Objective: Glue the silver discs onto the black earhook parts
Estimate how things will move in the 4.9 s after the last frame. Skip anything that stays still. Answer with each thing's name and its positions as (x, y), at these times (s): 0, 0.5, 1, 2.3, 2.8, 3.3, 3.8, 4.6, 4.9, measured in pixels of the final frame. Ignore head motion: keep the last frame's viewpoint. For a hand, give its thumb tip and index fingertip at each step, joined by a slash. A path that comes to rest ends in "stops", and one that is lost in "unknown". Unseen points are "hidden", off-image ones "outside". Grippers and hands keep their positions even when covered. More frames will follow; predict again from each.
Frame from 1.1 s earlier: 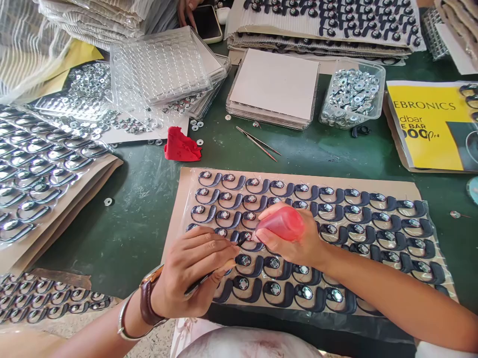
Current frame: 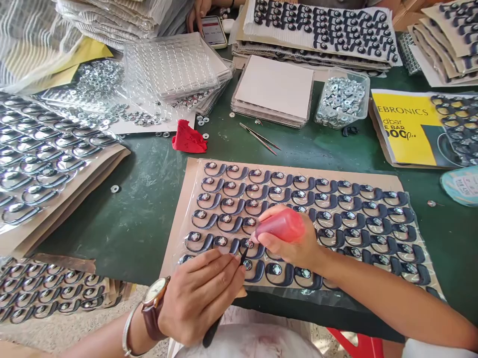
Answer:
red glue squeeze bottle: (281, 227) (279, 228) (280, 225) (281, 228) (287, 240) (281, 266) (281, 261) (286, 254) (282, 256)
black tweezers: (226, 299) (227, 301) (227, 299) (210, 270) (218, 342) (227, 342) (227, 340) stops
left hand: (240, 290)/(247, 275) (240, 290)/(246, 275) (238, 292)/(246, 274) (228, 263)/(243, 259) (233, 325)/(241, 307) (235, 328)/(244, 310) (236, 325)/(244, 310) stops
right hand: (257, 238)/(261, 225) (255, 239)/(261, 233) (256, 233)/(262, 230) (257, 243)/(263, 238) (262, 263)/(268, 253) (255, 278)/(261, 261) (256, 272)/(261, 262) (261, 261)/(267, 255) (257, 263)/(263, 261)

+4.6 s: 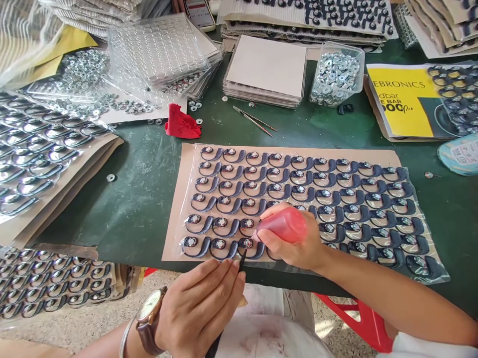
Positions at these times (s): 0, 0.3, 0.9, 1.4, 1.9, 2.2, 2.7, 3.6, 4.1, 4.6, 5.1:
red glue squeeze bottle: (283, 225) (280, 227) (284, 224) (303, 224) (383, 141) (337, 185) (348, 162) (350, 164) (429, 140) (409, 145) (319, 114)
black tweezers: (229, 305) (228, 306) (218, 300) (210, 291) (218, 299) (233, 308) (222, 295) (230, 288) (244, 310) (236, 305) (229, 296)
left hand: (234, 293)/(243, 279) (235, 294)/(244, 279) (234, 289)/(244, 275) (225, 278)/(241, 271) (230, 285)/(246, 273) (243, 299)/(258, 283) (241, 280)/(260, 267) (246, 277)/(262, 266) (257, 291)/(271, 282) (250, 287)/(267, 278) (245, 282)/(259, 270)
right hand: (258, 233)/(264, 228) (255, 236)/(261, 234) (260, 232)/(270, 240) (274, 239)/(278, 238) (416, 104)/(355, 142) (350, 179)/(312, 186) (369, 138)/(325, 172) (366, 143)/(324, 171) (477, 109)/(392, 144) (428, 123)/(380, 150) (290, 127)/(276, 131)

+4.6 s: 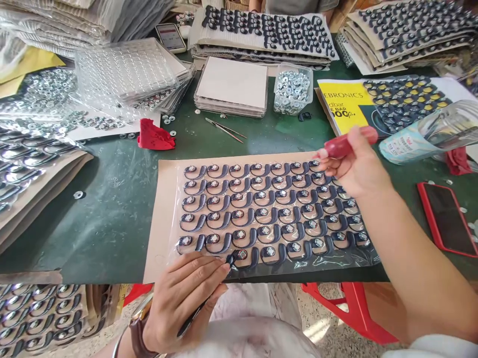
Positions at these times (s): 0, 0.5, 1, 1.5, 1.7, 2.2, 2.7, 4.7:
red glue squeeze bottle: (346, 144) (279, 123) (267, 131) stops
black tweezers: (204, 302) (199, 296) (198, 301) (255, 273) (277, 258) (267, 259) hidden (344, 172)
cardboard-backed plastic sheet of black earhooks: (284, 213) (284, 213) (284, 213) (284, 213) (284, 213) (284, 213) (284, 213) (232, 206)
left hand: (220, 284)/(234, 273) (216, 280)/(228, 267) (214, 285)/(225, 271) (240, 289)/(259, 295) (230, 276)/(236, 260) (233, 276)/(239, 260) (231, 275)/(239, 261) (105, 261)/(113, 235)
right hand: (351, 126)/(326, 150) (254, 135)/(245, 139) (256, 260)/(247, 260) (269, 248)/(248, 273) (273, 275)/(267, 247) (275, 264)/(259, 250) (274, 256)/(258, 249) (321, 178)/(323, 177)

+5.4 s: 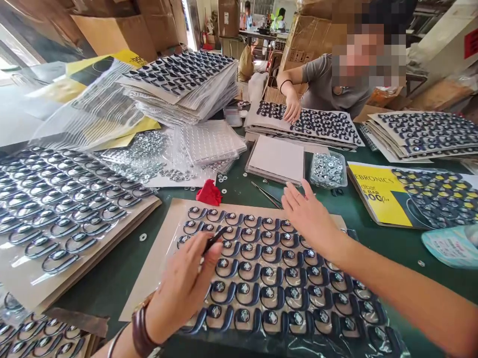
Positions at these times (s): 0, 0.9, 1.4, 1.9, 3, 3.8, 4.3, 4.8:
red glue squeeze bottle: hidden (255, 181) (273, 187) (270, 198) stops
black tweezers: (211, 244) (195, 194) (238, 229) (247, 227) (247, 233) (246, 230) (247, 227) (234, 228)
left hand: (217, 251)/(220, 240) (200, 196)/(195, 193) (237, 237)/(247, 221) (248, 239)/(254, 228) (251, 239)/(256, 228) (249, 237)/(255, 227) (249, 233)/(255, 227) (241, 224)/(251, 219)
right hand: (296, 212)/(281, 202) (249, 176)/(243, 183) (263, 179)/(263, 187) (256, 198)/(258, 201) (255, 197)/(259, 202) (258, 194)/(262, 202) (257, 194)/(264, 204) (256, 197)/(262, 207)

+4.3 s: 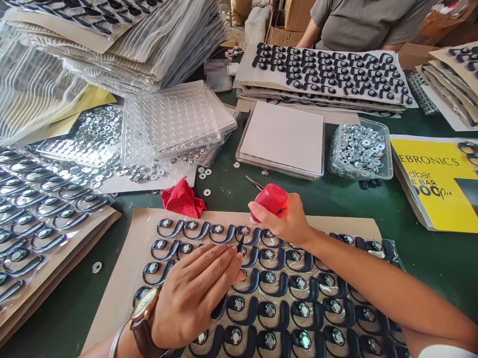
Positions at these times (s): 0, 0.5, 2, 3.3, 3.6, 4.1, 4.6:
red glue squeeze bottle: (270, 202) (269, 204) (268, 228) (266, 227) (268, 227) (272, 231) (267, 236)
black tweezers: (234, 265) (211, 273) (214, 305) (217, 303) (213, 298) (197, 294) (193, 265)
left hand: (235, 278)/(245, 264) (224, 260)/(239, 252) (219, 313)/(234, 291) (223, 306)/(235, 290) (212, 296)/(234, 282) (215, 282)/(229, 275) (213, 261)/(221, 260)
right hand: (249, 206)/(262, 217) (248, 211)/(259, 222) (245, 241)/(252, 237) (245, 236)/(252, 234) (247, 233)/(253, 240) (250, 237)/(255, 238) (245, 248)/(250, 244)

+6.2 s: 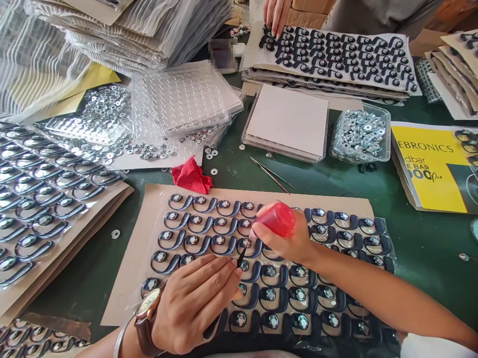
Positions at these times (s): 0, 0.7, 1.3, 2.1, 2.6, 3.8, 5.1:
red glue squeeze bottle: (275, 220) (274, 219) (270, 226) (270, 250) (274, 249) (273, 253) (270, 282)
black tweezers: (227, 288) (225, 285) (208, 260) (226, 325) (229, 324) (209, 314) outside
left hand: (233, 291)/(244, 276) (228, 284)/(244, 272) (221, 255)/(232, 253) (227, 338)/(241, 310) (228, 337)/(242, 315) (221, 304)/(237, 296) outside/(238, 353)
right hand: (253, 226)/(260, 226) (254, 225)/(260, 232) (249, 236)/(257, 237) (247, 266)/(254, 255) (250, 261)/(257, 253) (249, 265)/(257, 262) (246, 300)/(256, 287)

